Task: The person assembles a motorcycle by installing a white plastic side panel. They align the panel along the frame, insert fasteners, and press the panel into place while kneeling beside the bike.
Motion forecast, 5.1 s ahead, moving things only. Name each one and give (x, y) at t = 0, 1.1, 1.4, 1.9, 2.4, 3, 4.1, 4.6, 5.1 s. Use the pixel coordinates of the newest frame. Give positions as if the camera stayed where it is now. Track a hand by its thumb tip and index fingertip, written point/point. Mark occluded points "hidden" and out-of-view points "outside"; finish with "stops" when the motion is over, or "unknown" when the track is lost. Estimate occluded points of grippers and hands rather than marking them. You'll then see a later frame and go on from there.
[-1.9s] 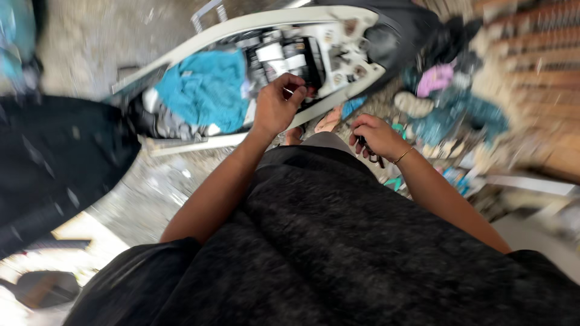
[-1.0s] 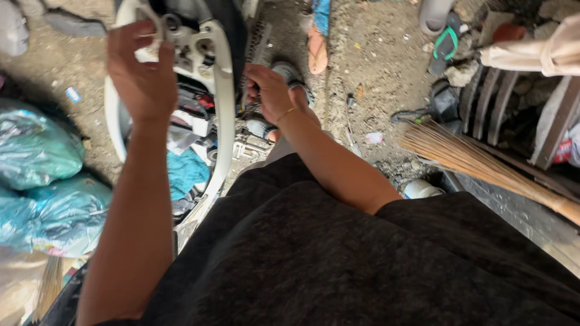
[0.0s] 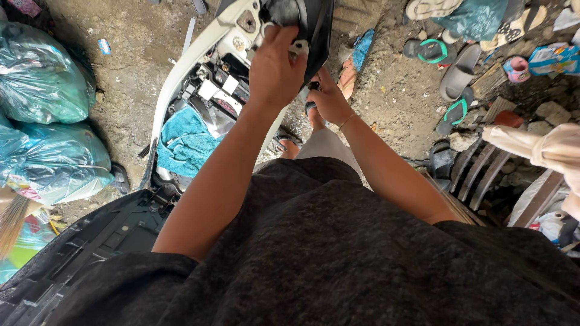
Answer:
teal towel: (186, 142) (186, 142) (186, 142) (186, 142) (186, 142) (179, 162) (169, 186) stops
small dark screw: hidden hidden hidden (215, 128) (189, 197) (190, 211) (190, 163) (204, 125) (223, 75)
left hand: (301, 54)/(296, 30) (297, 55)/(294, 42) (291, 59)/(286, 46) (219, 126)/(226, 117) (194, 195)/(193, 188) (190, 217)/(188, 210) (193, 167)/(186, 164) (191, 163)/(181, 162) (235, 33)/(224, 14)
right hand: (311, 96)/(304, 65) (310, 66)/(311, 52) (306, 63)/(301, 47) (209, 138)/(211, 137) (179, 201)/(178, 191) (159, 160)/(158, 158) (208, 185)/(201, 179) (243, 156)/(236, 151) (277, 14)/outside

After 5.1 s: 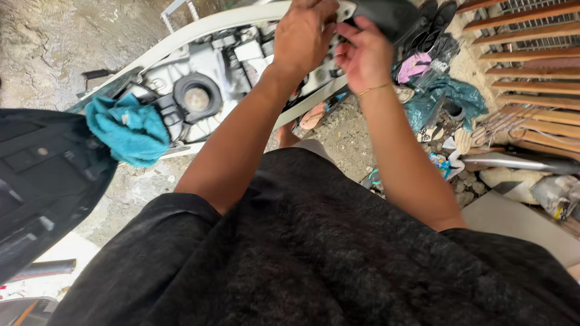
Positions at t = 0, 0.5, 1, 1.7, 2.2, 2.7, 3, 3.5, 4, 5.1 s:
white plastic side panel: (288, 116) (288, 116) (288, 116) (288, 116) (288, 116) (288, 116) (288, 116) (288, 116) (272, 140) (271, 146)
small dark screw: (285, 51) (349, 12) (351, 10) hidden hidden hidden hidden hidden hidden hidden
left hand: (330, 26)/(335, 7) (344, 16)/(348, 9) (349, 12)/(349, 5) (221, 114)/(213, 109) (202, 107)/(194, 101) (159, 96)/(146, 86) (162, 96)/(152, 86) (232, 129)/(225, 125) (201, 144)/(215, 142) (198, 141)/(200, 146)
right hand: (358, 34)/(356, 14) (356, 34)/(349, 19) (357, 36)/(346, 21) (328, 62)/(316, 58) (287, 61)/(284, 45) (294, 20)/(291, 9) (287, 21)/(280, 9) (319, 95)/(327, 105) (304, 94)/(301, 102) (305, 99)/(298, 114)

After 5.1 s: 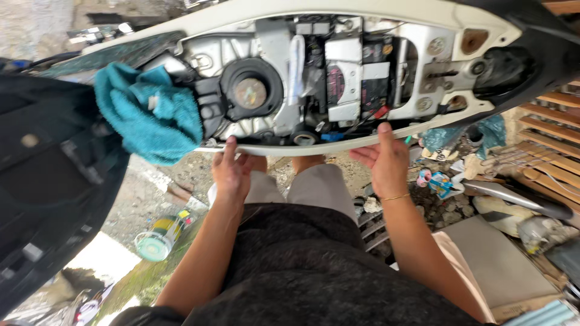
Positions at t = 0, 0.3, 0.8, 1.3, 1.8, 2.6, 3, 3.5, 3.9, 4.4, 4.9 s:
white plastic side panel: (304, 150) (306, 152) (304, 155) (305, 157) (302, 161) (315, 145) (317, 138) (289, 112) (276, 126) (284, 110) (279, 118)
left hand: (231, 140)/(231, 145) (246, 137)/(263, 130) (242, 137)/(264, 122) (247, 134)/(263, 121) (241, 134)/(256, 120) (164, 156)/(172, 145) (158, 145)/(158, 138) (120, 125)/(133, 116) unknown
right hand: (387, 125)/(366, 136) (369, 133)/(362, 136) (368, 133)/(363, 135) (367, 136)/(362, 135) (365, 138)/(359, 138) (327, 159)/(321, 158) (249, 191)/(240, 171) (264, 162)/(229, 144) (265, 161)/(230, 143) (262, 158)/(229, 138) (259, 160)/(227, 141)

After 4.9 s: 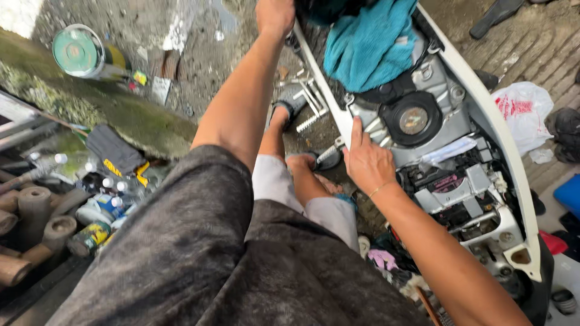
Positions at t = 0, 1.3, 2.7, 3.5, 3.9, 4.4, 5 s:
white plastic side panel: (355, 149) (387, 200) (381, 193) (362, 188) (376, 189) (373, 188) (351, 183)
left hand: outside (336, 71)/(323, 81) (328, 72)/(323, 69) (313, 66)/(309, 65) (357, 61)/(343, 70) (342, 72)/(334, 81) (293, 53)/(308, 67)
right hand: (345, 153)/(361, 118) (361, 161)/(376, 134) (375, 183)/(385, 177) (426, 235)/(398, 234) (410, 228)/(395, 232) (406, 224)/(398, 223) (386, 220)/(377, 216)

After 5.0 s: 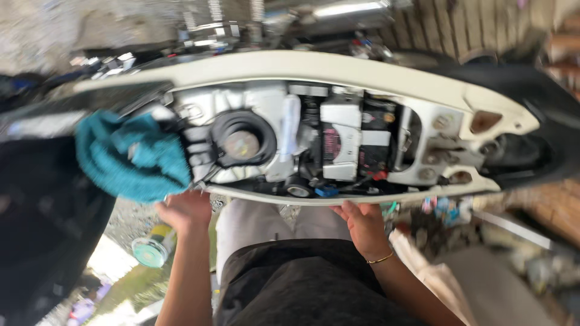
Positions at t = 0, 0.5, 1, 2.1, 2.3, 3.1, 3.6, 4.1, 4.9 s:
white plastic side panel: (295, 201) (283, 214) (265, 211) (226, 231) (230, 227) (217, 236) stops
left hand: (154, 192)/(175, 176) (148, 179)/(156, 149) (171, 158)/(180, 135) (151, 165)/(169, 140) (153, 161)/(173, 139) (140, 169)/(161, 141) (142, 167)/(162, 140) (141, 166)/(162, 142) (146, 172)/(159, 143)
right hand: (347, 200)/(339, 201) (335, 189)/(328, 188) (242, 262)/(250, 250) (156, 176)/(161, 170) (149, 182)/(156, 177) (155, 181)/(162, 176) (154, 186)/(163, 179) (149, 190)/(156, 183) (150, 189)/(156, 181)

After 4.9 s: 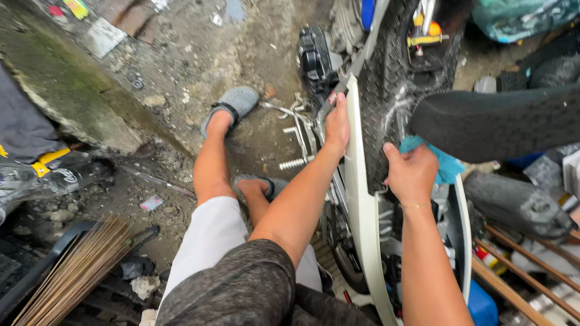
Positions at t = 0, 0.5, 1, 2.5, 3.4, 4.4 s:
white plastic side panel: (367, 231) (365, 237) (364, 241) (368, 246) (378, 274) (381, 284)
left hand: (339, 97)/(355, 109) (340, 120)/(355, 130) (339, 122)/(355, 136) (306, 93)/(326, 106) (328, 126)/(309, 130) (322, 150)/(319, 150)
right hand: (386, 147)/(398, 158) (383, 151)/(396, 161) (385, 155)/(399, 165) (388, 175)/(401, 159) outside/(385, 311) (420, 320)/(423, 306)

